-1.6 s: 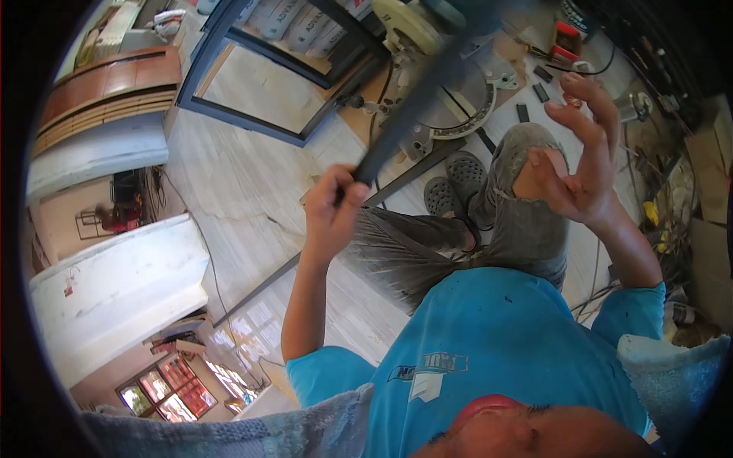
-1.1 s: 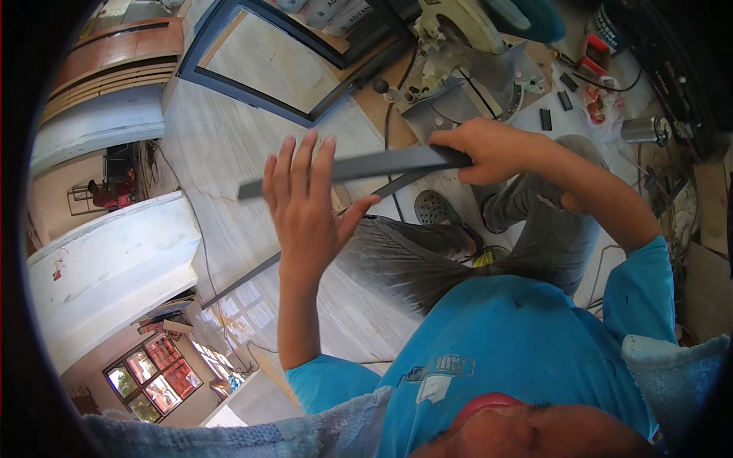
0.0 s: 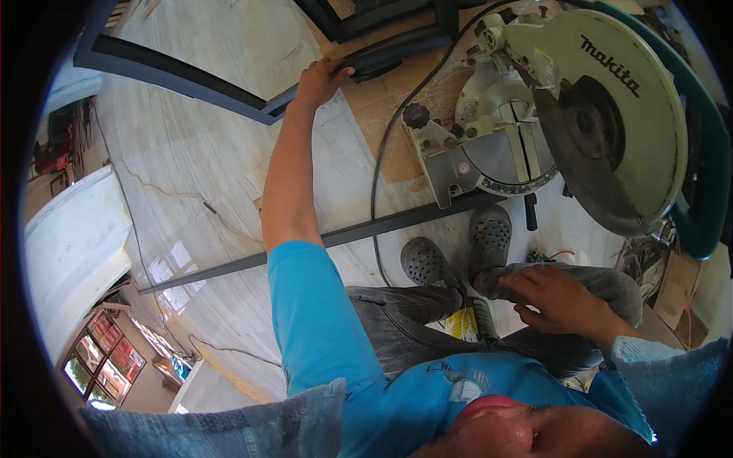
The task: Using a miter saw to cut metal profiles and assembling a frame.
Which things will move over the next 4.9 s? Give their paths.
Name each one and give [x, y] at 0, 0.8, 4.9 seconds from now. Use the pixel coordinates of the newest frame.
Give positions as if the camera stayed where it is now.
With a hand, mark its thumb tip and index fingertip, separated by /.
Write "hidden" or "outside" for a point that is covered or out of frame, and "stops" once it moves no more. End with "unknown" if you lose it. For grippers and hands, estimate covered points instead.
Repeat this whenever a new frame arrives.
short dark metal profile: [341, 69] [327, 71] [410, 126]
left hand: [352, 70]/[344, 64] [345, 70]/[331, 61] [452, 133]/[445, 123]

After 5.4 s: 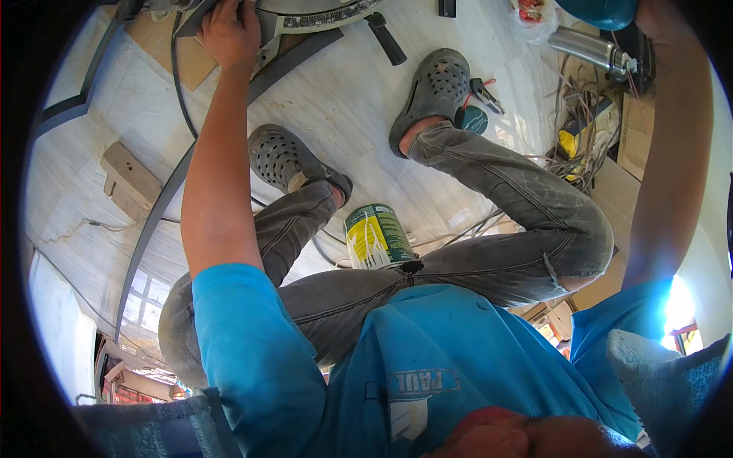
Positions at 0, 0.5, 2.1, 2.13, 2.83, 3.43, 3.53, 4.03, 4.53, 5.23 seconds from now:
short dark metal profile: [199, 16] [197, 18] [193, 25] [193, 25] [192, 25] [193, 26] [193, 25] [193, 24] [193, 24] outside

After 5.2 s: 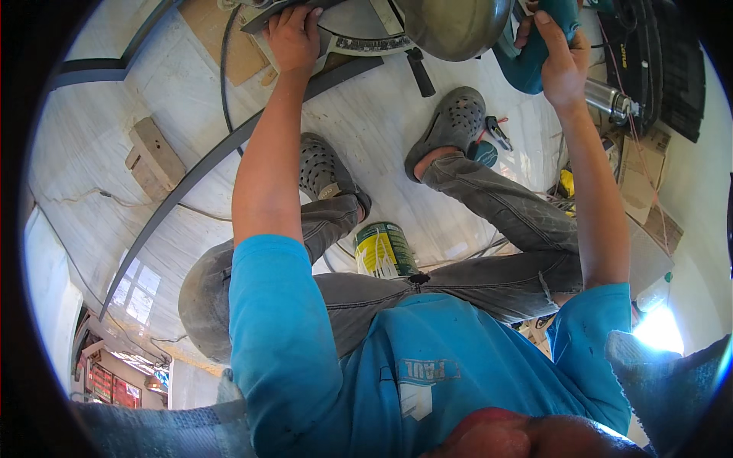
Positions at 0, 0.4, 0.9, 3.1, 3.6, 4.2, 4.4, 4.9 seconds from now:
short dark metal profile: [281, 7] [286, 3] [287, 3] [433, 83] [588, 292] [588, 365] [586, 374] [582, 384]
Makita miter saw: [452, 23] [451, 20] [452, 21] outside outside stops
left hand: [316, 11]/[309, 9] [319, 11]/[312, 10] [320, 10]/[312, 8] [329, 91]/[296, 91] [529, 335]/[492, 330] [535, 434]/[534, 442] [531, 447]/[530, 456] [519, 457]/outside
right hand: [545, 12]/[535, 14] [540, 19]/[530, 20] [538, 18]/[528, 21] [663, 88]/[665, 42] [599, 284]/[617, 269] [595, 330]/[612, 321] [594, 332]/[613, 325] [593, 336]/[613, 330]

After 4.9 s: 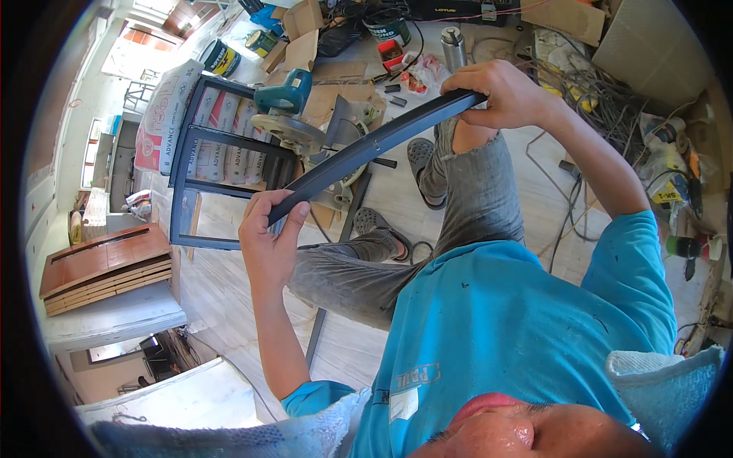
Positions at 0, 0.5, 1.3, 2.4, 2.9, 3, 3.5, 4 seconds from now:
short dark metal profile: [373, 144] [363, 153] [343, 166] [340, 160] [328, 179] [328, 181] [318, 198] [317, 199]
Makita miter saw: [298, 128] [298, 128] [298, 128] [298, 128] [298, 128] [303, 131] [333, 148] [339, 148]
left hand: [305, 203]/[290, 197] [303, 210]/[289, 195] [320, 203]/[323, 218] [336, 185]/[332, 184] stops
right hand: [464, 115]/[447, 92] [452, 122]/[433, 102] [381, 122]/[375, 115] [362, 113]/[360, 99] unknown

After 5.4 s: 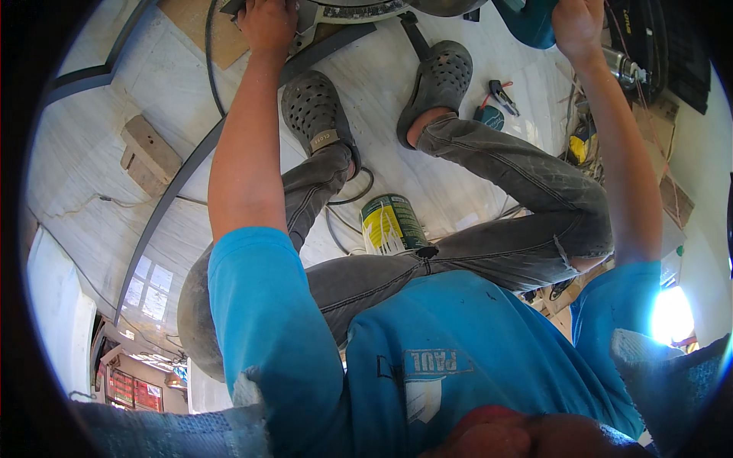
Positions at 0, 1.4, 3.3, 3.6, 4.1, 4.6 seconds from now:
short dark metal profile: [233, 6] [236, 4] [412, 17] [468, 61] [629, 97] [478, 123]
Makita miter saw: [444, 6] outside [515, 49] [710, 246] stops
left hand: outside outside [331, 53]/[316, 45] [371, 84]/[353, 62] [640, 237]/[695, 233] [266, 274]/[247, 246]

